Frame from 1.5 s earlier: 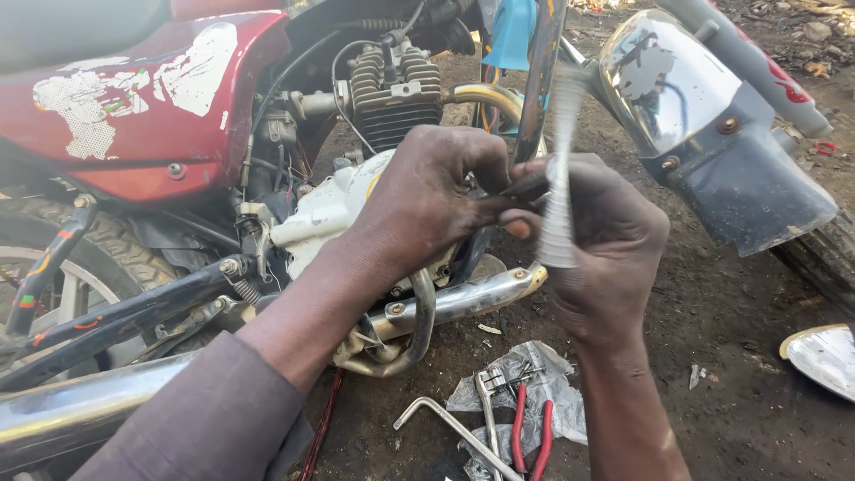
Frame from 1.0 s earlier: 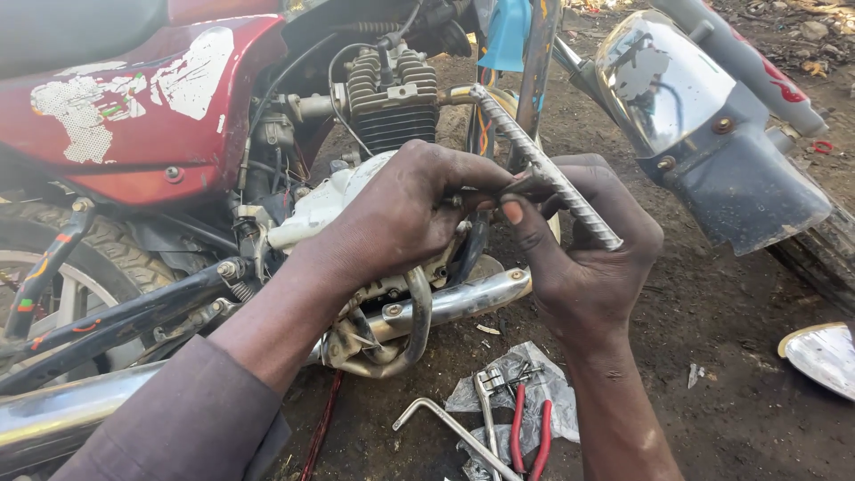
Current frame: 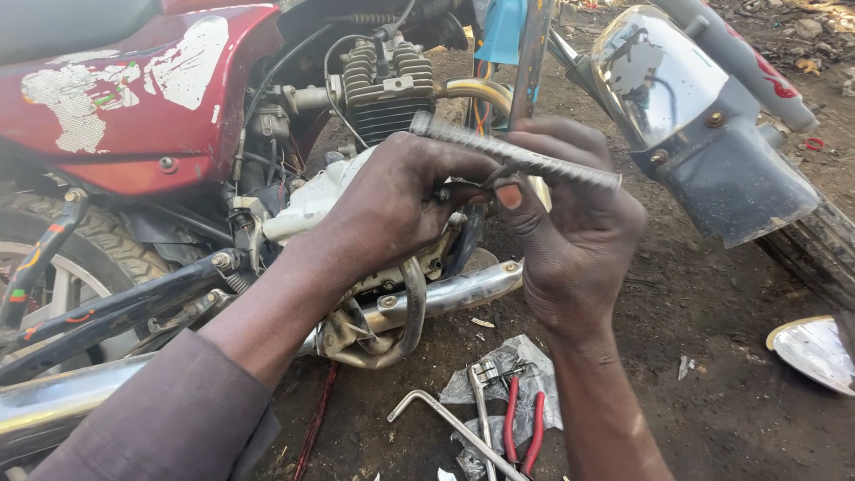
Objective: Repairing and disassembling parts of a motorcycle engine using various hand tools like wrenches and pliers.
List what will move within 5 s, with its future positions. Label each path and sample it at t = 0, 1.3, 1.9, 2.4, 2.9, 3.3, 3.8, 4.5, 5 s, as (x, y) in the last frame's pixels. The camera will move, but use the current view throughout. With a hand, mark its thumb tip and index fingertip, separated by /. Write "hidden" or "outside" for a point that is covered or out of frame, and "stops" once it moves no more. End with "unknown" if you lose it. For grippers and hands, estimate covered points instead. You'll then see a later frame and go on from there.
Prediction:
T-handle socket wrench with rebar handle: (514, 156) (560, 146) (542, 140) (545, 126) (529, 154) (545, 154) (522, 162) (492, 134) (524, 142)
left hand: (482, 200)/(511, 192) (491, 179)/(517, 167) (479, 184)/(517, 181) (432, 196)/(475, 165) (526, 375)/(519, 377) (513, 355)/(529, 325) (478, 264)/(473, 246) (513, 171)/(558, 124) (526, 186)/(544, 159)
right hand: (505, 181)/(516, 142) (525, 152)/(531, 146) (505, 159)/(534, 144) (522, 147)/(535, 138) (483, 178)/(510, 169) (497, 172)/(522, 171) (481, 180)/(466, 180) (486, 178)/(491, 134) (483, 175)/(482, 194)

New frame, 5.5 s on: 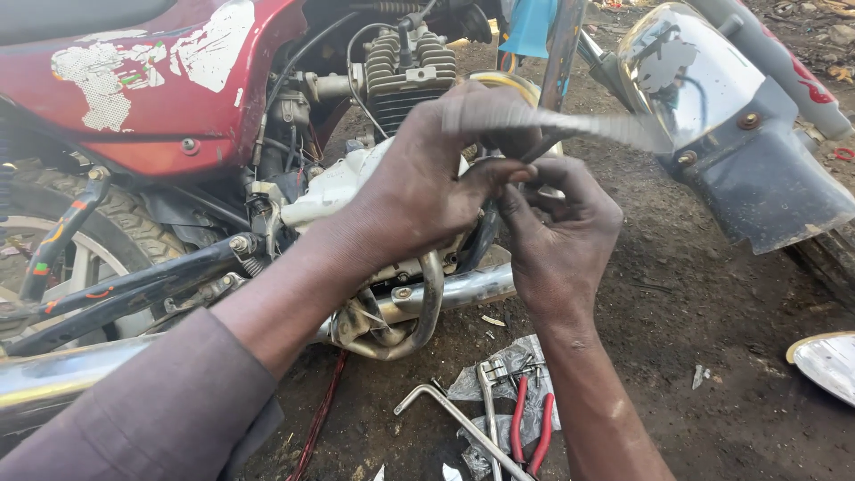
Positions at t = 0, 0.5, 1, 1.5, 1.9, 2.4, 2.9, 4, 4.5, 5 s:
T-handle socket wrench with rebar handle: (550, 127) (545, 142) (564, 147) (493, 67) (446, 132) (439, 193) (443, 209) (194, 144) (321, 210) (287, 185)
left hand: (527, 168)/(543, 147) (536, 180)/(539, 170) (507, 183)/(558, 168) (505, 120)/(495, 113) (395, 71)/(416, 76) (404, 125)/(405, 145) (412, 105)/(420, 146) outside/(153, 82) (336, 260)/(339, 244) (317, 252)/(312, 273)
right hand: (493, 176)/(510, 179) (514, 183)/(506, 203) (484, 229)/(464, 214) (480, 206)/(487, 193) (470, 196)/(474, 196) (564, 324)/(561, 315) (434, 386)/(436, 391) (490, 336)/(501, 368) (275, 256)/(315, 162) (279, 220)/(318, 213)

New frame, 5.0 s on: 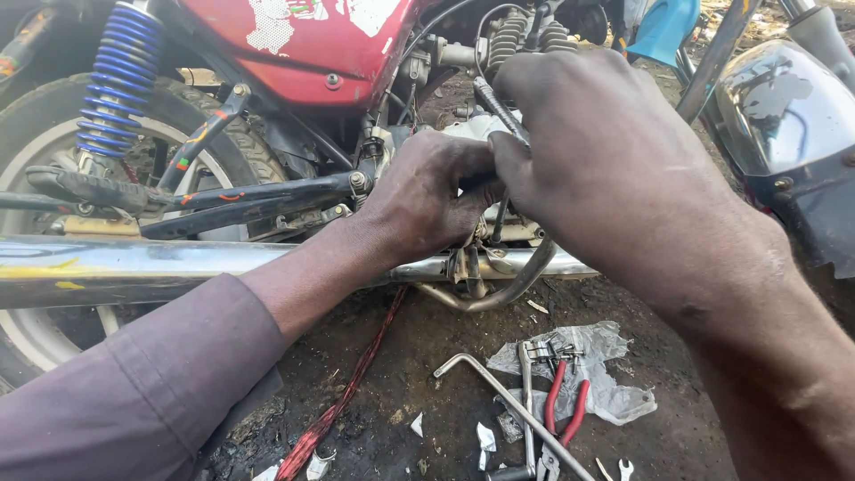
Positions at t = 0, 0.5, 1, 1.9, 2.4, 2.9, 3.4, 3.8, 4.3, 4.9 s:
T-handle socket wrench with rebar handle: (505, 118) (505, 164) (518, 181) (487, 218) (565, 216) (566, 210) (571, 201) (573, 225) (559, 220) (560, 217)
left hand: (502, 182)/(492, 201) (486, 188)/(499, 185) (479, 185)/(503, 197) (521, 212)/(546, 191) (505, 225)/(551, 207) (524, 215)/(552, 198) (518, 219)/(555, 206) (512, 241)/(551, 223) (532, 240)/(557, 221) (533, 234)/(555, 224)
right hand: (497, 144)/(531, 146) (549, 167)/(508, 179) (540, 171)/(507, 157) (507, 234)/(509, 212) (528, 224)/(557, 204) (540, 221)/(537, 206) (627, 246)/(576, 200) (587, 183)/(541, 178) (504, 222)/(508, 217) (595, 232)/(587, 208)

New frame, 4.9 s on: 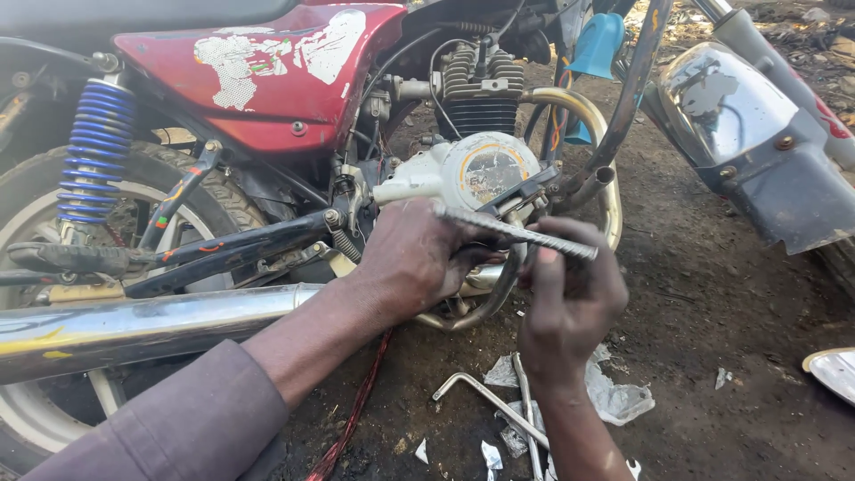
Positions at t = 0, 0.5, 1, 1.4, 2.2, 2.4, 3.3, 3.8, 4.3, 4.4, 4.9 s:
T-handle socket wrench with rebar handle: (514, 234) (526, 247) (531, 242) (514, 236) (523, 240) (522, 236) (464, 255) (509, 260) (480, 233) (473, 276) (525, 258)
left hand: (493, 252)/(512, 241) (498, 256)/(525, 224) (496, 261)/(512, 238) (497, 257)/(498, 238) (477, 253)/(504, 239) (495, 254)/(500, 244) (488, 257)/(502, 230) (476, 258)/(483, 246) (488, 256)/(504, 240) (490, 256)/(486, 245) (472, 258)/(481, 252)
right hand: (545, 244)/(536, 223) (490, 238)/(506, 239) (495, 241)/(527, 228) (490, 239)/(509, 251) (501, 233)/(521, 243) (501, 236)/(520, 241) (486, 247)/(459, 224) (500, 259)/(475, 233) (507, 260)/(482, 214) (499, 276)/(473, 249) (563, 201)/(509, 265)

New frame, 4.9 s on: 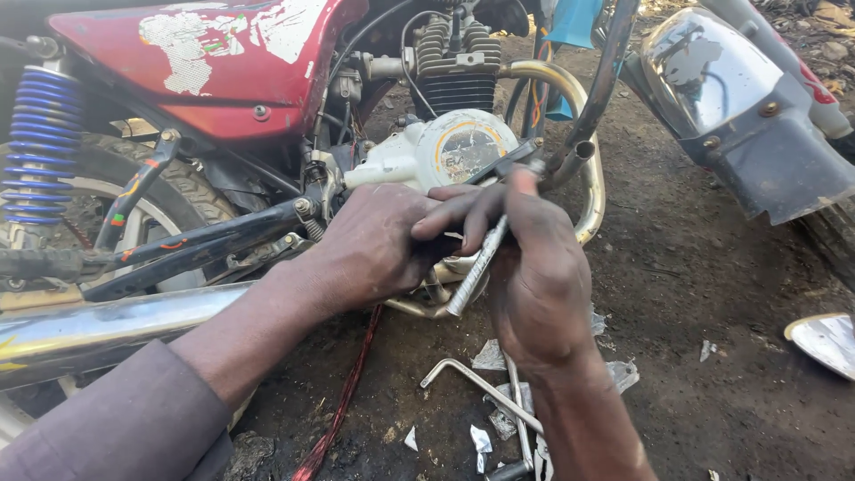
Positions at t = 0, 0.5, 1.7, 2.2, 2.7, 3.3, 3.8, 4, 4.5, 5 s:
T-handle socket wrench with rebar handle: (493, 240) (491, 221) (473, 235) (444, 205) (456, 223) (481, 218) (491, 227) (491, 227) (486, 228) (487, 211)
left hand: (442, 242)/(452, 236) (455, 251)/(477, 234) (455, 248)/(470, 228) (454, 223)/(490, 183) (435, 243)/(440, 245) (454, 242)/(439, 235) (457, 247)/(477, 229) (466, 247)/(489, 226) (440, 244)/(485, 229) (458, 243)/(505, 210)
right hand: (525, 176)/(470, 250) (509, 221)/(499, 193) (518, 192)/(514, 179) (442, 253)/(396, 206) (510, 248)/(479, 230) (444, 243)/(470, 212) (478, 242)/(482, 190) (460, 252)/(485, 224) (468, 236)/(452, 215) (471, 223)/(458, 202)

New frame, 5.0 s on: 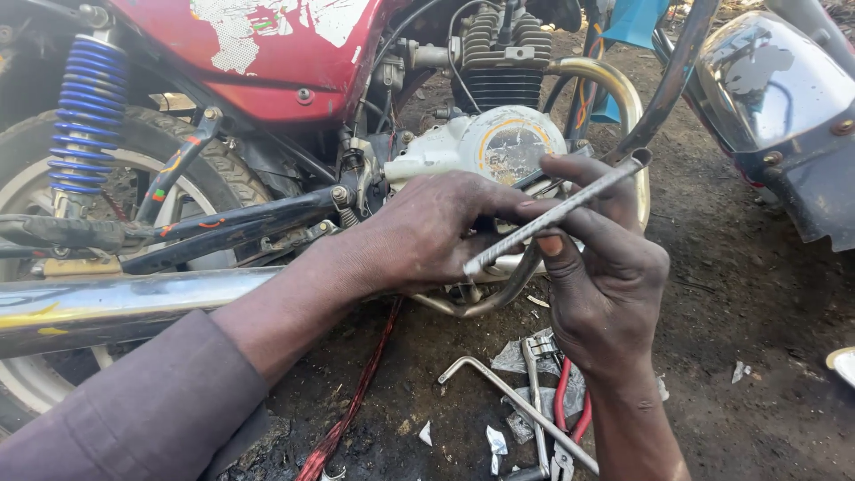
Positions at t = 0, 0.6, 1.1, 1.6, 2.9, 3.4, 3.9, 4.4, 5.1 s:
T-handle socket wrench with rebar handle: (552, 216) (492, 247) (507, 209) (487, 145) (454, 118) (402, 126) (388, 120) (529, 250) (677, 201)
left hand: (513, 246)/(566, 216) (532, 283)/(514, 264) (528, 240)/(524, 227) (524, 195)/(508, 187) (501, 163)/(489, 163) (392, 79)/(412, 95) (373, 86)/(400, 102) (610, 195)/(600, 236) (391, 108)/(384, 117)
right hand: (540, 229)/(524, 206) (585, 236)/(554, 221) (518, 261)/(496, 242) (500, 258)/(481, 236) (491, 251)/(491, 246) (626, 300)/(623, 300) (656, 312)/(659, 305) (660, 259)/(601, 167) (673, 215)/(679, 257)

